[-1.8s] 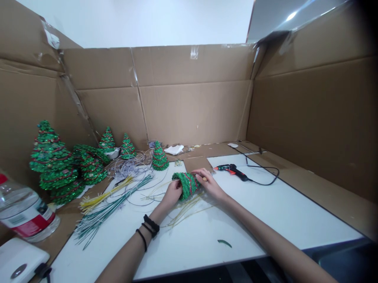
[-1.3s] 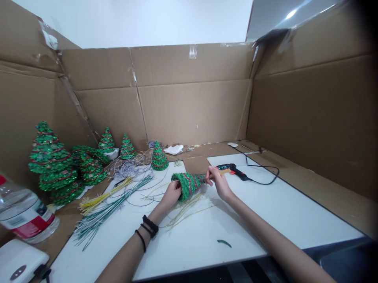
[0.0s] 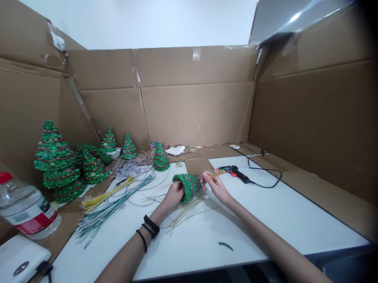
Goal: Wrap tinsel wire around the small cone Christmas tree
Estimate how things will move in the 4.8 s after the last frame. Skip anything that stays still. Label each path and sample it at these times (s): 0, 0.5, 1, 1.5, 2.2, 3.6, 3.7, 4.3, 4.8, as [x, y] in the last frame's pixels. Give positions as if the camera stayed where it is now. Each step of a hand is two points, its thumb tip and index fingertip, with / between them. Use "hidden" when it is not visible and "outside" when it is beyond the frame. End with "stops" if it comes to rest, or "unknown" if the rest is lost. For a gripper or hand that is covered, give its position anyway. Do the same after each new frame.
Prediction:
wooden-handled craft tool: [217, 174] [218, 179] [218, 182] [217, 185] [220, 177] [220, 182] stops
left hand: [187, 187]/[192, 184] [185, 188]/[184, 192] [185, 183]/[186, 192] [189, 186]/[193, 186] [187, 188]/[188, 191] [192, 188]/[194, 187] stops
right hand: [204, 173]/[202, 184] [203, 177]/[202, 188] [203, 178]/[200, 190] [202, 180]/[200, 193] [206, 173]/[203, 186] [205, 177]/[202, 189] stops

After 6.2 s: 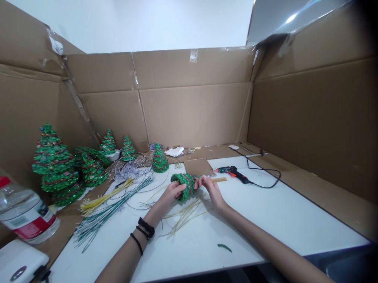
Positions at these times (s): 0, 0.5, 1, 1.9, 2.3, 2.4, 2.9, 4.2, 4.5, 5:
wooden-handled craft tool: [218, 180] [218, 178] [219, 178] [207, 206] [187, 230] [187, 229] [206, 204] [219, 184] [211, 187] [214, 184]
thin gold tinsel wire: hidden hidden hidden hidden hidden hidden [190, 190] [202, 233] [204, 232] [203, 229]
left hand: [188, 185]/[186, 190] [188, 184]/[185, 190] [188, 185]/[186, 190] [140, 182]/[137, 192] [195, 186]/[195, 185] [195, 185]/[196, 185] [184, 187]/[184, 190] [200, 190]/[199, 208] [204, 195]/[202, 211] [203, 196]/[203, 210]
right hand: [204, 176]/[201, 187] [204, 175]/[202, 186] [205, 175]/[203, 185] [193, 196]/[188, 198] [180, 220]/[178, 220] [181, 218]/[179, 220] [196, 187]/[193, 190] [204, 184]/[197, 187] [199, 191]/[198, 194] [201, 184]/[202, 189]

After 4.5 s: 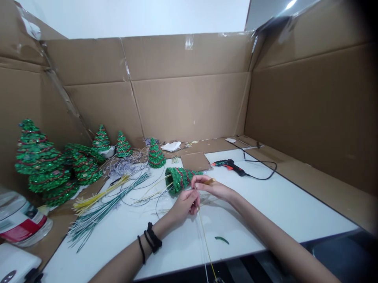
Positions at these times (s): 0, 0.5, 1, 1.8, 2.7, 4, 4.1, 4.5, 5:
wooden-handled craft tool: [209, 182] [211, 178] [211, 178] [207, 180] [211, 172] [197, 199] [197, 198] [199, 194] [200, 199]
thin gold tinsel wire: [201, 226] [201, 223] [198, 224] [188, 216] [192, 193] [190, 190] [190, 189] [190, 186] [188, 186]
left hand: [200, 189]/[199, 205] [200, 191]/[200, 204] [199, 190]/[199, 204] [198, 188]/[201, 195] [195, 185]/[199, 195] [193, 186]/[195, 194] [192, 186]/[194, 194] [188, 184]/[190, 192] [182, 184]/[186, 199]
right hand: [195, 186]/[195, 189] [197, 179]/[199, 184] [197, 179]/[201, 183] [194, 178]/[199, 185] [198, 170]/[200, 173] [190, 188]/[185, 184] [189, 187]/[187, 186] [192, 181]/[195, 187] [192, 184]/[193, 188]

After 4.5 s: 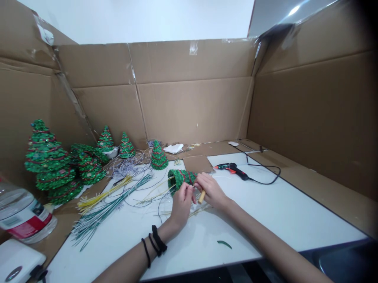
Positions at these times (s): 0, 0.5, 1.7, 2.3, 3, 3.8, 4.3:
small green cone Christmas tree: [181, 178] [181, 178] [181, 173] [181, 173] [177, 170] [173, 167] [180, 168]
wooden-handled craft tool: [202, 197] [202, 202] [203, 185] stops
thin gold tinsel wire: [193, 188] [190, 188] [181, 183] [182, 182] [183, 180] [186, 177] [189, 175]
left hand: [191, 186]/[193, 195] [185, 186]/[189, 201] [173, 182]/[168, 192] [173, 180]/[173, 176] [163, 174]/[165, 170] [171, 176]/[168, 173] [179, 184]/[175, 179]
right hand: [195, 183]/[197, 189] [195, 186]/[195, 190] [198, 177]/[197, 178] stops

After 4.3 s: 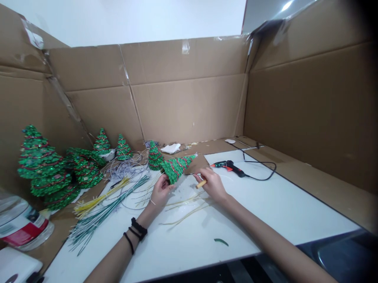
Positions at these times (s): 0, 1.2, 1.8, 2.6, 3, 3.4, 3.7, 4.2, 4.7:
small green cone Christmas tree: [175, 168] [178, 176] [178, 178] [179, 179] [181, 179] [181, 183] stops
wooden-handled craft tool: [201, 184] [184, 187] [184, 188] [192, 180] [196, 179] [199, 179] [195, 184] [213, 179] [194, 178]
left hand: [175, 184]/[172, 180] [175, 183]/[175, 175] [176, 183]/[175, 178] [171, 184]/[177, 184] [172, 184]/[176, 184] [172, 185]/[175, 190] [172, 186]/[174, 190] [172, 185]/[174, 190] [171, 186]/[171, 192]
right hand: [195, 175]/[195, 177] [181, 179]/[181, 181] [187, 181]/[179, 171] [195, 173]/[186, 167] [199, 168]/[190, 164] [193, 166]/[192, 168] [187, 170]/[190, 174] [199, 164]/[194, 162] [186, 169]/[194, 179]

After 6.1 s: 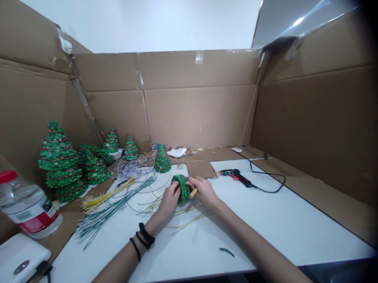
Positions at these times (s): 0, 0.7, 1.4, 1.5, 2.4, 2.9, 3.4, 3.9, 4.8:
small green cone Christmas tree: [183, 188] [189, 188] stops
wooden-handled craft tool: [194, 193] [232, 176] [232, 169] [232, 169] [210, 176] [209, 177] [210, 176] [210, 176] [236, 175]
black and orange hot glue gun: [235, 174] [234, 172] [231, 162] [231, 162] [200, 169] [199, 169] [199, 170] [199, 170] [236, 171]
left hand: [181, 186]/[183, 192] [185, 187]/[187, 189] [187, 187]/[189, 187] [187, 187]/[188, 187] [184, 189]/[186, 189] [183, 188]/[187, 190] [183, 189]/[187, 190] [184, 188]/[188, 190] [186, 188]/[187, 187]
right hand: [188, 181]/[191, 189] [231, 175]/[239, 174] [233, 168]/[235, 162] [235, 169]/[234, 161] [205, 176]/[203, 167] [205, 176]/[202, 168] [207, 176]/[202, 168] [210, 176]/[202, 168] [234, 175]/[240, 174]

